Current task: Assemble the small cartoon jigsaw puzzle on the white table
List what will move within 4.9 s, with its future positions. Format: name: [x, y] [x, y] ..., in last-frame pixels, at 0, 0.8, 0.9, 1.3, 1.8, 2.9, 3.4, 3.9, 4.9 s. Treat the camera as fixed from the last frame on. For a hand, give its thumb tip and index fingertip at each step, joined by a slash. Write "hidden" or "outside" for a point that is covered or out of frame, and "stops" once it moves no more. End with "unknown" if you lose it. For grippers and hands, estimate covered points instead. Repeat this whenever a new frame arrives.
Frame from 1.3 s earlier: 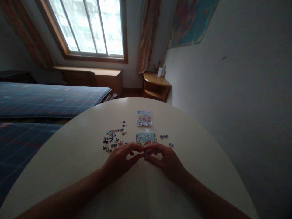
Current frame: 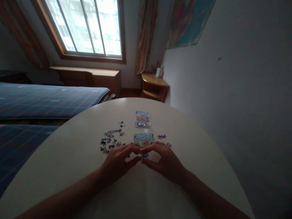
small jigsaw piece: [141, 155] [152, 149] stops
left hand: [140, 156]/[139, 154] [139, 170]/[148, 157] [139, 170]/[148, 157] [139, 170]/[148, 157] [139, 169]/[149, 157] [138, 169]/[148, 156] [136, 163]/[145, 153] [137, 168]/[146, 156] [137, 168]/[146, 157]
right hand: [143, 162]/[142, 152] [153, 153]/[151, 146] [151, 153]/[150, 146] [151, 154]/[149, 147] [151, 153]/[148, 149] [154, 159]/[150, 152] [162, 145]/[158, 141] [159, 148]/[154, 144] [158, 149]/[153, 145]

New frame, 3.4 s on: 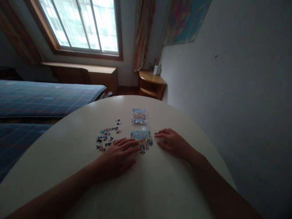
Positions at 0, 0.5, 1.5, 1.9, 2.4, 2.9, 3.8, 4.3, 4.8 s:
left hand: [133, 159]/[141, 150] [134, 165]/[143, 153] [134, 165]/[143, 153] [134, 163]/[143, 152] [135, 164]/[143, 154] [134, 161]/[143, 151] [117, 138]/[117, 138] [112, 145]/[110, 145] [110, 146]/[109, 146]
right hand: [158, 142]/[155, 138] [156, 144]/[151, 141] [154, 146]/[150, 142] [154, 147]/[150, 143] [153, 147]/[148, 143] [153, 147]/[148, 143] [166, 137]/[161, 133] [165, 142]/[165, 142] [165, 143]/[165, 142]

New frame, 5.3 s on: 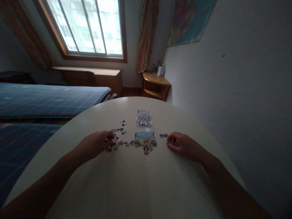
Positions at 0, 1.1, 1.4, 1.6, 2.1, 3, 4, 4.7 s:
small jigsaw piece: hidden hidden hidden hidden hidden [111, 131] [115, 132] [140, 148]
left hand: [111, 141]/[112, 140] [122, 132]/[122, 130] [121, 132]/[121, 132] [120, 132]/[120, 130] [109, 134]/[109, 130] [110, 130]/[111, 132] [115, 133]/[113, 131] [139, 150]/[138, 142]
right hand: [169, 145]/[169, 143] [168, 144]/[167, 143] [168, 144]/[166, 143] [168, 144]/[167, 143] [168, 144]/[167, 143] [169, 143]/[166, 143] [169, 142]/[166, 142] [145, 157]/[140, 145]

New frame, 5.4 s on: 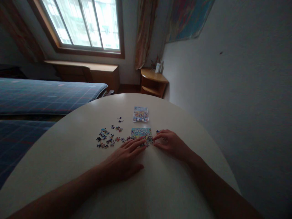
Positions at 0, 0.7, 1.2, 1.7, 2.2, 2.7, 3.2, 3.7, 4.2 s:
right hand: [155, 144]/[153, 141] [153, 146]/[151, 142] [154, 146]/[151, 142] [154, 151]/[150, 145] [159, 147]/[157, 144] [156, 151]/[150, 144] [159, 146]/[157, 143] [158, 145]/[155, 143] [156, 147]/[152, 145]

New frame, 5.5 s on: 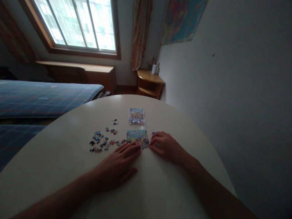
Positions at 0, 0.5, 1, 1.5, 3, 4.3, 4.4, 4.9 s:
small jigsaw piece: hidden hidden hidden hidden [112, 132] [120, 134] [124, 139] [135, 150]
left hand: [134, 168]/[143, 152] [135, 169]/[143, 152] [134, 167]/[143, 152] [122, 146]/[125, 136] [111, 132]/[111, 132] [118, 136]/[117, 132] [123, 141]/[121, 136] [134, 150]/[130, 144]
right hand: [151, 147]/[150, 147] [151, 147]/[150, 146] [154, 145]/[150, 141] [156, 139]/[153, 135] [156, 140]/[152, 135] [157, 140]/[153, 136] [156, 141]/[152, 136] [136, 155]/[135, 151]

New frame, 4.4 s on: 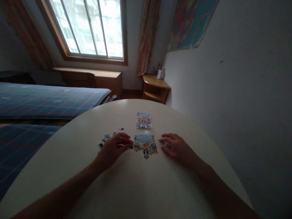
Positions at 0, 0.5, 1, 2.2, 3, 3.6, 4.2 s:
small jigsaw piece: [132, 144] [142, 155] [145, 154] [145, 157] [152, 154] stops
left hand: [131, 145]/[129, 140] [141, 154]/[138, 148] [143, 156]/[141, 153] [139, 156]/[141, 158] [141, 167]/[150, 158] stops
right hand: [163, 146]/[159, 141] [143, 160]/[143, 156] [145, 158]/[148, 153] [146, 163]/[146, 155] [153, 159]/[150, 152] stops

